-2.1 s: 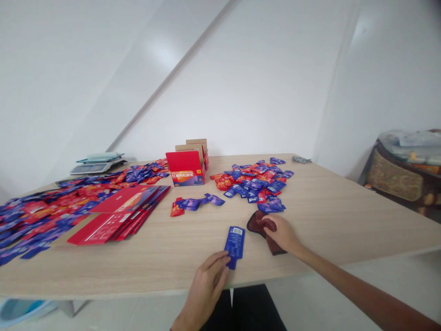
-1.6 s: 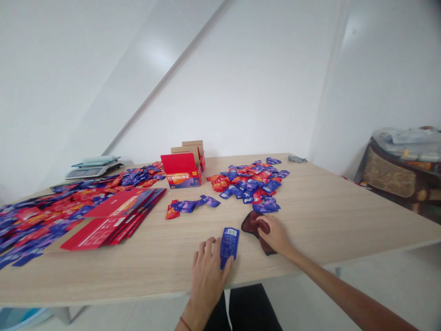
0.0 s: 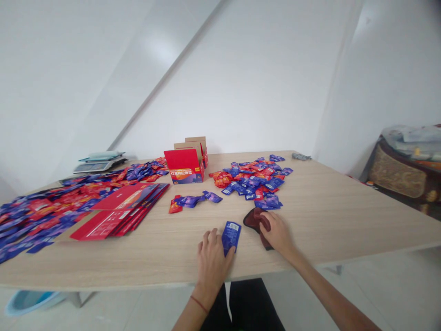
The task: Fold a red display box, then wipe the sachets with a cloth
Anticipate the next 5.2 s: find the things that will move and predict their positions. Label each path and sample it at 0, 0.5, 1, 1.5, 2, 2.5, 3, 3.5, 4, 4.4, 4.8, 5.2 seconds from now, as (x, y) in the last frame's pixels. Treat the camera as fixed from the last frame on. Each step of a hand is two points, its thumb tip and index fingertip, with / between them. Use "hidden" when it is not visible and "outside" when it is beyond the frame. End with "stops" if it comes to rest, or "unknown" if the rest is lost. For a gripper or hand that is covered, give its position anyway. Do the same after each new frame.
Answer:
dark brown cloth: (260, 224) (260, 225) (259, 225) (260, 224) (225, 246) (228, 236) (236, 225) (226, 234) (224, 242) (226, 238) (229, 234) (232, 230)
blue sachet: (231, 237) (233, 236) (233, 240) (232, 242) (230, 246) (227, 250) (231, 243) (226, 249) (227, 251) (227, 252) (228, 249) (228, 246)
left hand: (230, 246)/(223, 238) (223, 250)/(226, 245) (228, 265)/(231, 266) (225, 268)/(231, 265) (225, 267)/(228, 270) (225, 267)/(230, 267) (225, 267)/(231, 265) (225, 267)/(230, 266) (225, 267)/(228, 270) (225, 267)/(230, 268) stops
right hand: (263, 223)/(260, 216) (264, 223)/(260, 217) (259, 225)/(258, 214) (258, 219)/(257, 214) (227, 245)/(220, 243) (230, 238)/(224, 237) (237, 226)/(232, 223) (229, 233)/(223, 228) (228, 242)/(219, 241) (230, 239)/(222, 238) (232, 235)/(225, 234) (234, 231)/(228, 229)

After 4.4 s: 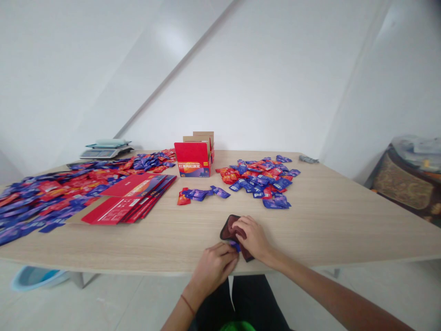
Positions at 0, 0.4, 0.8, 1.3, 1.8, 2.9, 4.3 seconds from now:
dark brown cloth: (236, 233) (239, 229) (242, 225) (245, 220) (246, 218) (288, 225) (291, 227)
blue sachet: (237, 246) (238, 243) (239, 240) (241, 238) (242, 237) (248, 236) (251, 219)
left hand: (237, 260)/(241, 261) (237, 260)/(242, 259) (237, 260)/(241, 259) (237, 260)/(242, 258) (237, 260)/(243, 258) (235, 250)/(241, 251) (235, 226)/(250, 206)
right hand: (240, 234)/(233, 232) (242, 230)/(235, 228) (244, 226)/(238, 224) (246, 222)/(241, 220) (248, 218)/(242, 216) (288, 222)/(286, 217) (293, 224)/(292, 218)

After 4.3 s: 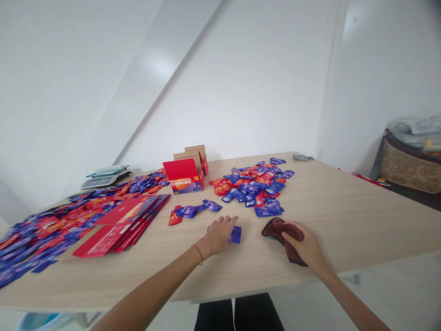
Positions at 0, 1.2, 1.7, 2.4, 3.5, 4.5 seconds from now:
blue sachet: (234, 234) (220, 210) stops
left hand: (224, 243)/(238, 218) (212, 209)/(225, 201) (178, 212)/(184, 206) (207, 264)/(216, 245) stops

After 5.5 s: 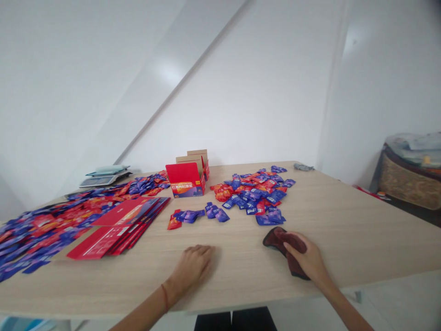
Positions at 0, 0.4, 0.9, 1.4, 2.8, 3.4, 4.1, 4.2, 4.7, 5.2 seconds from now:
dark brown cloth: (287, 247) (287, 246) (286, 246) (287, 246) (288, 248) (288, 248) (284, 247) (283, 246) (241, 242) (235, 264)
red sachet: (261, 207) (261, 207) (263, 204) (257, 204) (236, 261) (240, 261) (238, 259) (238, 259) (239, 264) (240, 283)
left hand: (211, 261)/(219, 249) (261, 219)/(259, 217) (265, 215)/(262, 209) (262, 212)/(258, 206) (219, 257)/(221, 261) (227, 245)/(233, 245) (234, 305)/(245, 289) stops
right hand: (286, 243)/(286, 236) (287, 243)/(286, 235) (287, 242)/(286, 234) (286, 242)/(285, 235) (287, 243)/(287, 237) (287, 243)/(287, 236) (284, 245)/(284, 238) (283, 244)/(283, 238) (243, 237)/(243, 232) (240, 265)/(229, 263)

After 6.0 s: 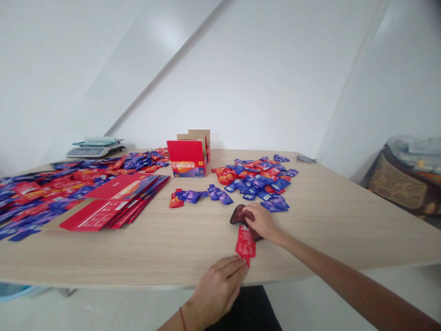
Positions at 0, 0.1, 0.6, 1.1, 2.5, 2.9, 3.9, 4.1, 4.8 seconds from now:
dark brown cloth: (246, 219) (246, 217) (246, 230) (241, 246) (252, 204) (263, 205) (259, 211) (254, 213) (224, 250)
red sachet: (246, 243) (246, 242) (244, 249) hidden (247, 241) (245, 253) (232, 243) (231, 243) (229, 250)
left hand: (239, 285)/(252, 271) (239, 285)/(252, 270) (240, 284)/(255, 270) (241, 283)/(253, 273) (239, 282)/(253, 270) (243, 292)/(249, 284) (221, 261)/(224, 262) (223, 272)/(228, 269) (224, 279)/(231, 279)
right hand: (248, 218)/(242, 216) (249, 214)/(243, 211) (247, 224)/(244, 218) (245, 246)/(237, 241) (252, 200)/(252, 194) (262, 199)/(263, 193) (257, 204)/(258, 199) (253, 206)/(254, 200) (225, 252)/(216, 248)

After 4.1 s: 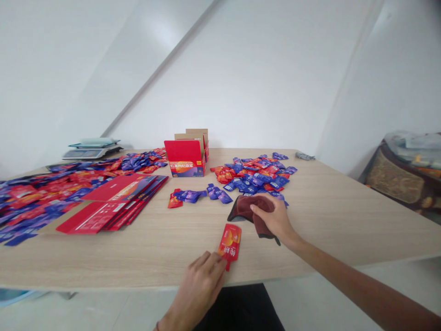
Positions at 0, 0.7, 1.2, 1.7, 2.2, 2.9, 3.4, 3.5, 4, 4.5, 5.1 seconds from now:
dark brown cloth: (253, 211) (223, 250) (227, 237) (230, 220) (224, 230) (226, 242) (231, 228) (232, 225) (245, 213) (298, 223) (299, 223)
red sachet: (230, 243) (228, 250) (226, 255) (228, 246) (226, 252) (227, 259) (228, 249) (228, 248) (231, 244) (233, 242) (238, 236)
left hand: (223, 271)/(228, 269) (224, 278)/(231, 278) (224, 280)/(233, 274) (224, 281)/(233, 273) (224, 280)/(234, 272) (224, 280)/(234, 272) (224, 280)/(234, 273) (224, 279)/(233, 273) (223, 280)/(233, 272) (229, 253)/(233, 244) (234, 242)/(235, 219)
right hand: (252, 205)/(252, 199) (224, 251)/(216, 248) (227, 238)/(221, 236) (231, 222)/(226, 220) (223, 224)/(218, 218) (227, 245)/(220, 243) (233, 230)/(226, 227) (234, 227)/(227, 224) (246, 209)/(243, 204) (298, 218)/(296, 212) (300, 220)/(296, 213)

